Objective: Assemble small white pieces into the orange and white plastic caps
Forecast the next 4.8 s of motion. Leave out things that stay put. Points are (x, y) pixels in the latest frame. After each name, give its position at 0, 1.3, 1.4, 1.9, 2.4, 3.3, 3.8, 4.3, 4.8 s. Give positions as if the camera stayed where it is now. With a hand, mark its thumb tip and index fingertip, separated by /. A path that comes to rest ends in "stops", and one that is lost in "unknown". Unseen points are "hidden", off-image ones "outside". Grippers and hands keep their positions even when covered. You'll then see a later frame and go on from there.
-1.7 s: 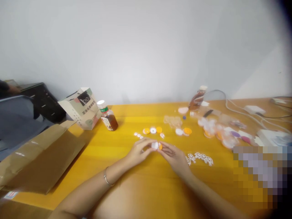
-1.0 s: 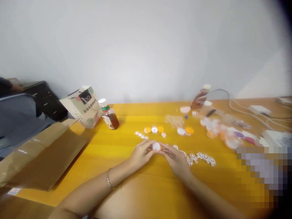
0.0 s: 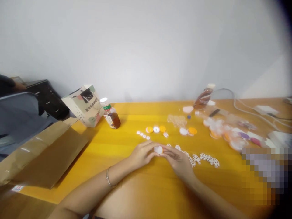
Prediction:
white plastic disc: (158, 150) (158, 150) (158, 150) (152, 161) (153, 175) (153, 175) (153, 175) (153, 175) (154, 156)
orange plastic cap: hidden hidden hidden (161, 147) (161, 149) (158, 156) (158, 157) (159, 149) (161, 146)
left hand: (158, 153)/(162, 145) (158, 152)/(161, 148) (158, 152)/(161, 148) (153, 164)/(156, 160) (159, 159)/(158, 155) (152, 156)/(156, 156) (151, 157)/(156, 158) (151, 148)/(155, 142) (153, 162)/(158, 154)
right hand: (163, 153)/(159, 145) (160, 155)/(158, 146) (160, 154)/(158, 146) (161, 151)/(161, 143) (160, 152)/(158, 144) (158, 157)/(160, 150) (159, 157)/(160, 150) (160, 153)/(160, 146) (161, 149)/(162, 143)

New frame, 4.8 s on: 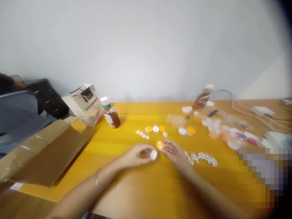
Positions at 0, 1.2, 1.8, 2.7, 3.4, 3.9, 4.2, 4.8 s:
white plastic disc: (154, 155) (155, 153) (154, 155) (152, 161) (155, 167) (157, 168) (159, 175) (158, 174)
orange plastic cap: (160, 145) (158, 152) (157, 154) hidden hidden hidden hidden hidden
pile of white cutout pieces: (196, 158) (196, 158) (196, 158) (196, 158) (184, 155) (175, 153) (170, 141) (170, 141)
left hand: (152, 161)/(157, 153) (152, 156)/(157, 148) (152, 158)/(156, 150) (152, 165)/(156, 159) (155, 173)/(159, 165) (156, 174)/(161, 165) (160, 184)/(164, 169) (159, 149)/(161, 143)
right hand: (161, 148)/(162, 142) (158, 158)/(156, 149) (158, 159)/(156, 151) (175, 143)/(175, 143) (193, 156)/(194, 150) (172, 145)/(175, 142) (177, 145)/(176, 139) (168, 139)/(171, 134)

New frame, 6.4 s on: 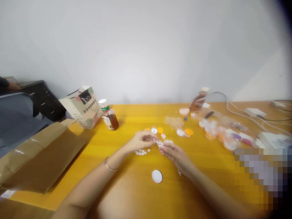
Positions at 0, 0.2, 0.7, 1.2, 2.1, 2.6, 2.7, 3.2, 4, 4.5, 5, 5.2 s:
white cutout piece: (160, 144) (159, 149) (157, 150) (160, 146) (161, 147) (168, 138) (169, 139) (167, 139) (163, 141) (160, 145) stops
small white piece: (163, 136) (163, 136) (163, 136) (163, 136) (163, 136) (161, 137) (160, 137) (157, 139) (154, 138) hidden hidden hidden
left hand: (157, 142)/(158, 140) (157, 148)/(161, 147) (155, 150)/(161, 149) (158, 147)/(162, 142) (160, 144)/(160, 144) (161, 137)/(164, 136) (163, 138)/(163, 137) (157, 140)/(158, 140) (155, 137)/(156, 132) (158, 144)/(164, 142) stops
right hand: (164, 147)/(162, 145) (162, 151)/(160, 149) (162, 152)/(160, 150) (164, 148)/(162, 147) (164, 146)/(161, 147) (170, 143)/(171, 138) (170, 143)/(171, 137) (168, 144)/(169, 138) (165, 146)/(165, 140) (162, 150)/(162, 143) stops

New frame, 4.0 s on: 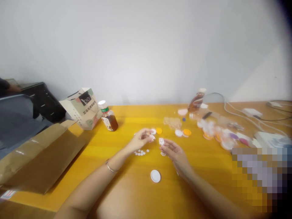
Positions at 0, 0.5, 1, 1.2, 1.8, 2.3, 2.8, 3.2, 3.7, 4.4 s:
white plastic disc: (156, 176) (156, 176) (156, 176) (156, 176) (156, 176) (156, 176) (156, 158) (157, 157) (157, 157) (157, 151)
white cutout piece: (162, 141) (159, 145) (159, 145) (158, 145) (159, 145) (154, 142) (154, 152) (155, 154) (156, 153) (157, 151)
left hand: (154, 137)/(154, 132) (157, 144)/(162, 142) (156, 143)/(163, 142) (156, 144)/(163, 142) (159, 146)/(162, 144) (153, 140)/(155, 136) (154, 153)/(156, 153) (156, 153)/(157, 154) (156, 154)/(156, 156) (164, 123)/(163, 118)
right hand: (163, 146)/(164, 141) (160, 150)/(161, 143) (160, 150)/(160, 143) (160, 149)/(160, 143) (161, 147)/(162, 147) (158, 155)/(160, 151) (156, 161)/(158, 159) (155, 160)/(157, 158) (156, 159)/(157, 158) (156, 156)/(157, 150)

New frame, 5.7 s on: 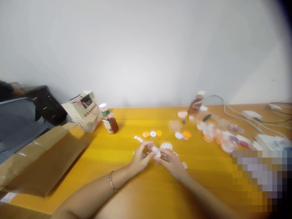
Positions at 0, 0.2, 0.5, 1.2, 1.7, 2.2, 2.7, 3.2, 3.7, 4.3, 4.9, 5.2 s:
left hand: (153, 152)/(152, 144) (154, 153)/(154, 144) (155, 153)/(154, 145) (154, 152)/(155, 144) (155, 152)/(153, 147) (153, 149)/(153, 139) (153, 149)/(153, 139) (151, 147)/(153, 140) stops
right hand: (156, 158)/(152, 150) (156, 157)/(152, 150) (156, 157)/(154, 153) (156, 158)/(155, 161) (155, 158)/(155, 159) (156, 157)/(156, 160) (156, 157)/(156, 161) (156, 157)/(155, 161) (155, 157)/(155, 160) (156, 157)/(155, 159) stops

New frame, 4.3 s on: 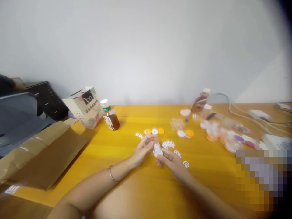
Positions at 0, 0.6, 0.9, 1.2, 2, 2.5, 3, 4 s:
left hand: (152, 143)/(155, 137) (152, 143)/(156, 137) (152, 143)/(156, 137) (154, 144)/(156, 139) (158, 153)/(165, 148) (159, 152)/(165, 151) (160, 153)/(162, 154) (160, 152)/(163, 150)
right hand: (158, 154)/(157, 156) (157, 155)/(156, 156) (157, 154)/(156, 155) (157, 153)/(156, 155) (159, 154)/(158, 159) (160, 155)/(157, 160) (162, 152)/(159, 158) (167, 147)/(156, 155)

